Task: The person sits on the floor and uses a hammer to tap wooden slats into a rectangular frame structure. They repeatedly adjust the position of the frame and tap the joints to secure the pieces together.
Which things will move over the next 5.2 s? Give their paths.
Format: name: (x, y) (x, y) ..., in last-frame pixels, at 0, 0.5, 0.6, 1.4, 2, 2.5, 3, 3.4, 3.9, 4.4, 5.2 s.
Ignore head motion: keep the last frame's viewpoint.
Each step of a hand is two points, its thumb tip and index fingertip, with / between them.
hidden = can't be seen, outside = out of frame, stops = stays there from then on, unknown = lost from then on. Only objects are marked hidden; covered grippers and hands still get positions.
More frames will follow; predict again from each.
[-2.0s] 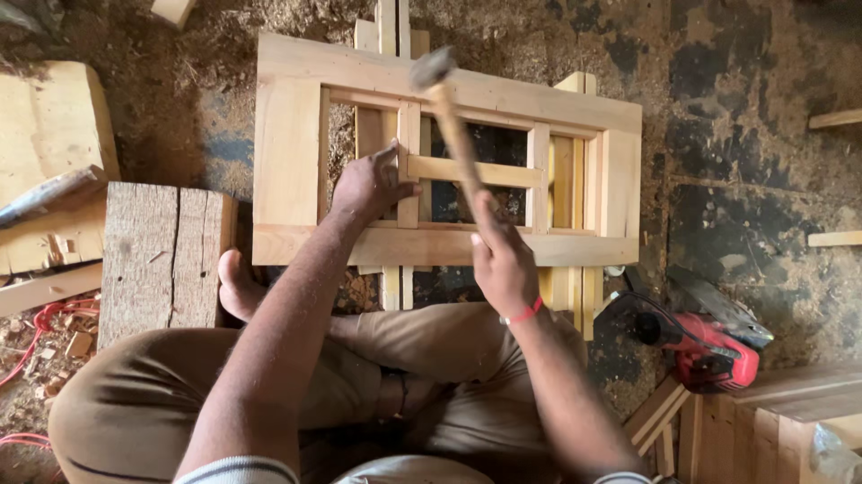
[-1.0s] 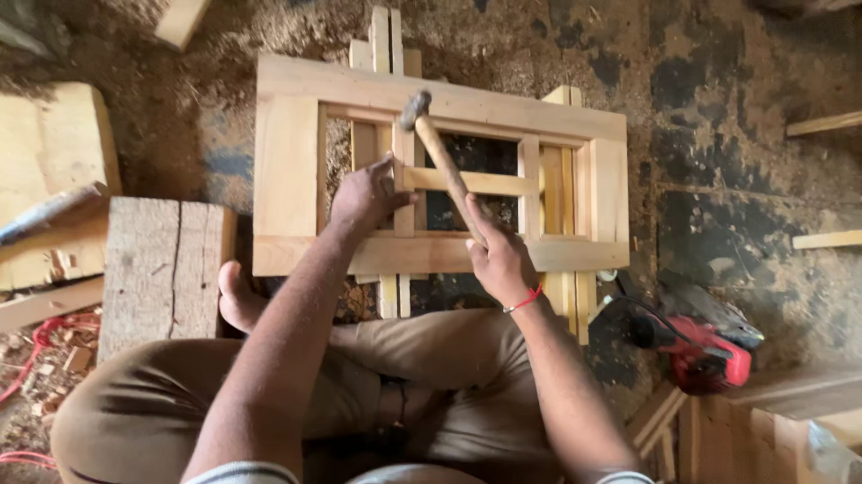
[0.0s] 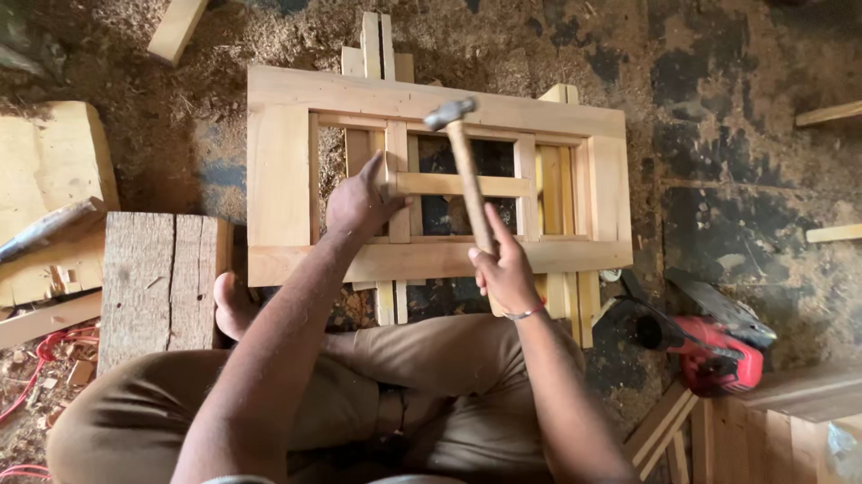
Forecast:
ball-peen hammer with wooden handle: (467, 175) (514, 168) (513, 166) (460, 155) (441, 161) (479, 177) (510, 152) (427, 197) (431, 197) (445, 191) (451, 193)
left hand: (412, 208)/(373, 153) (470, 203)/(468, 156) (467, 206)/(450, 198) (351, 193)/(402, 196) (387, 214)/(414, 214) (441, 255)/(445, 251) (342, 215)/(344, 215) (356, 220)/(341, 217) (346, 217)/(338, 214) (347, 209)/(343, 206) (388, 178)/(385, 174)
right hand: (472, 250)/(490, 202) (496, 232)/(519, 190) (495, 233)/(520, 190) (430, 261)/(432, 234) (428, 264)/(431, 254) (451, 255)/(452, 253) (498, 224)/(523, 179) (463, 245)/(460, 205) (461, 247)/(463, 207) (472, 244)/(477, 205) (474, 246)/(479, 205)

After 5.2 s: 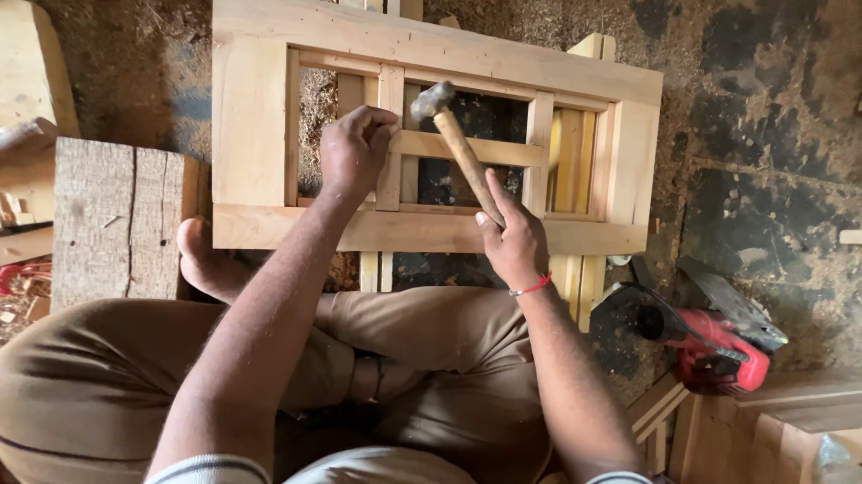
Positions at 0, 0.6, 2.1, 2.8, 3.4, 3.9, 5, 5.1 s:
ball-peen hammer with wooden handle: (462, 152) (484, 145) (457, 164) (451, 162) (472, 136) (484, 151) (480, 146) (469, 158)
left hand: (392, 126)/(390, 121) (399, 129)/(396, 125) (398, 137)/(382, 125) (408, 185)/(379, 146) (411, 183)/(377, 142) (407, 184)/(376, 150) (400, 163)/(366, 145) (397, 164)/(370, 150)
right hand: (480, 214)/(492, 169) (493, 211)/(511, 168) (482, 225)/(487, 183) (484, 220)/(487, 182) (488, 204)/(504, 165) (493, 211)/(509, 177) (492, 213)/(506, 179) (488, 208)/(500, 181)

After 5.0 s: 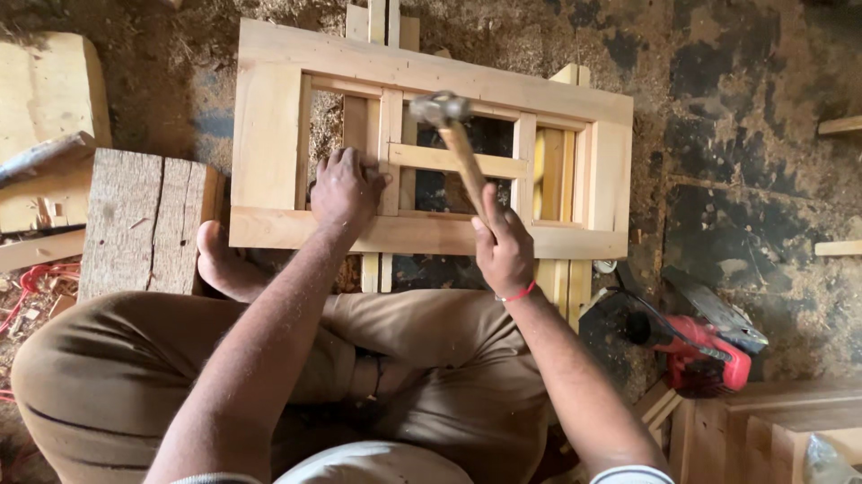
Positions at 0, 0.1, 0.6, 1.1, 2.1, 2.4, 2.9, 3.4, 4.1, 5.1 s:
ball-peen hammer with wooden handle: (463, 160) (455, 172) (432, 176) (449, 156) (446, 163) (461, 141) (483, 143) (476, 148) (464, 151) (445, 221)
small metal nail: (139, 222) (139, 222) (139, 222) (139, 222) (139, 222) (139, 222) (139, 222) hidden hidden (382, 175)
left hand: (394, 179)/(363, 165) (391, 181)/(367, 169) (391, 183)/(364, 171) (391, 183)/(364, 172) (389, 186)/(359, 170) (378, 192)/(406, 177) (363, 151)/(389, 133) (311, 116)/(331, 98) (138, 227)/(133, 229) (374, 180)/(379, 176)
right hand: (477, 221)/(487, 188) (474, 217)/(482, 190) (467, 235)/(461, 198) (473, 218)/(475, 184) (469, 217)/(466, 179) (459, 201)/(479, 160) (475, 201)/(498, 161) (471, 205)/(493, 163) (466, 209)/(483, 166) (488, 257)/(475, 221)

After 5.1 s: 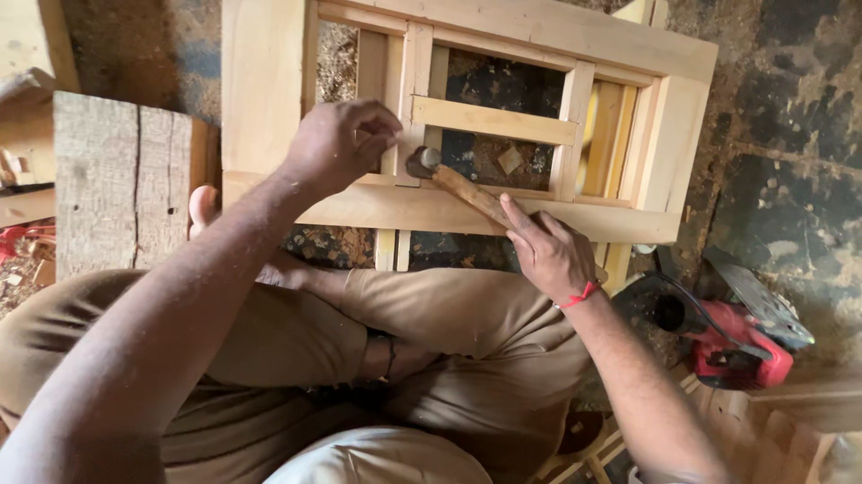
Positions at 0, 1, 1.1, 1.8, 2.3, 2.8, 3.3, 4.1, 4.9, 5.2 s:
ball-peen hammer with wooden handle: (467, 192) (523, 162) (523, 161) (476, 199) (494, 187) (488, 181) (462, 195) (462, 192) (460, 192) (479, 187)
small metal nail: (400, 136) (411, 175) (411, 175) (409, 174) hidden hidden hidden hidden hidden hidden
left hand: (389, 139)/(395, 134) (409, 180)/(406, 175) (409, 178)/(405, 175) (400, 182)/(396, 149) (382, 140)/(387, 130) (371, 134)/(382, 123) (370, 139)/(380, 124) (368, 138)/(380, 126) (370, 138)/(376, 125) (365, 140)/(373, 123)
right hand: (512, 236)/(504, 197) (535, 217)/(556, 179) (535, 217)/(554, 179) (517, 250)/(512, 205) (517, 247)/(526, 201) (511, 242)/(521, 199) (506, 243)/(507, 199) (505, 242)/(500, 200) (511, 236)/(496, 203) (512, 230)/(510, 201)

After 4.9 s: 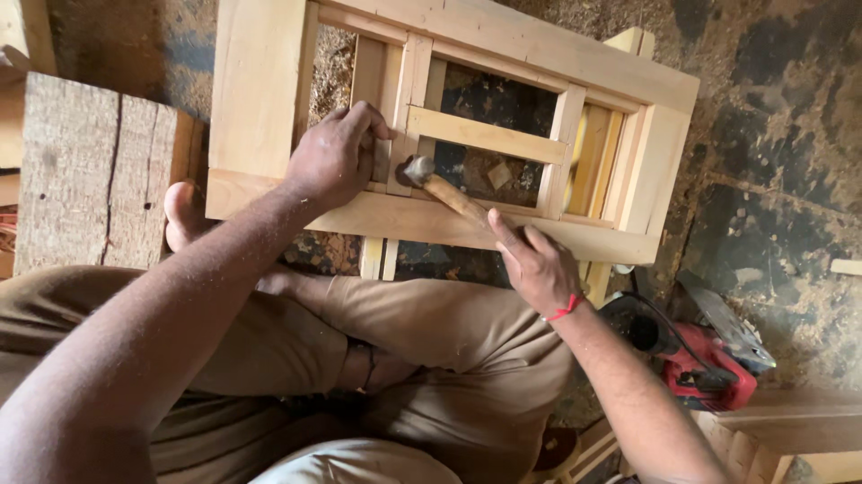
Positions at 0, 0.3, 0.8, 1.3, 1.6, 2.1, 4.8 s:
ball-peen hammer with wooden handle: (455, 199) (476, 196) (460, 197) (470, 176) (459, 185) (478, 197) (585, 207)
right hand: (503, 245)/(491, 212) (505, 240)/(507, 212) (510, 236)/(497, 209) (513, 227)/(507, 197) (509, 229)/(499, 203) (514, 234)/(514, 212) (533, 224)/(543, 217)

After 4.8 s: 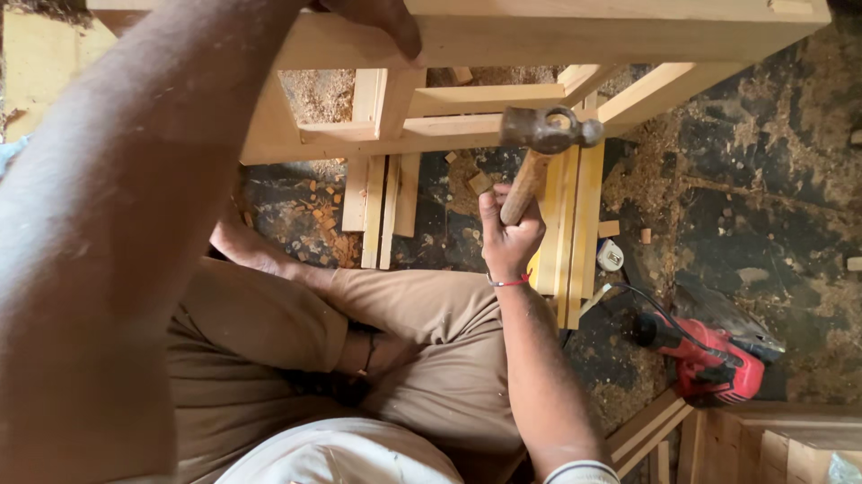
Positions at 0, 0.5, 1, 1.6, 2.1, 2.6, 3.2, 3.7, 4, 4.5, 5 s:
ball-peen hammer with wooden handle: (529, 172) (534, 163) (514, 162) (523, 141) (494, 100) (443, 115) (428, 110) (426, 102) (428, 107) (447, 115) (515, 116)
right hand: (485, 191)/(498, 189) (484, 191)/(499, 189) (475, 195)/(491, 199) (481, 184)/(495, 191) (470, 117)/(490, 121) (455, 129)/(463, 118) (450, 130)/(456, 118) (446, 131)/(454, 119) (446, 134)/(454, 121) (459, 134)/(465, 126) (492, 118)/(502, 122)

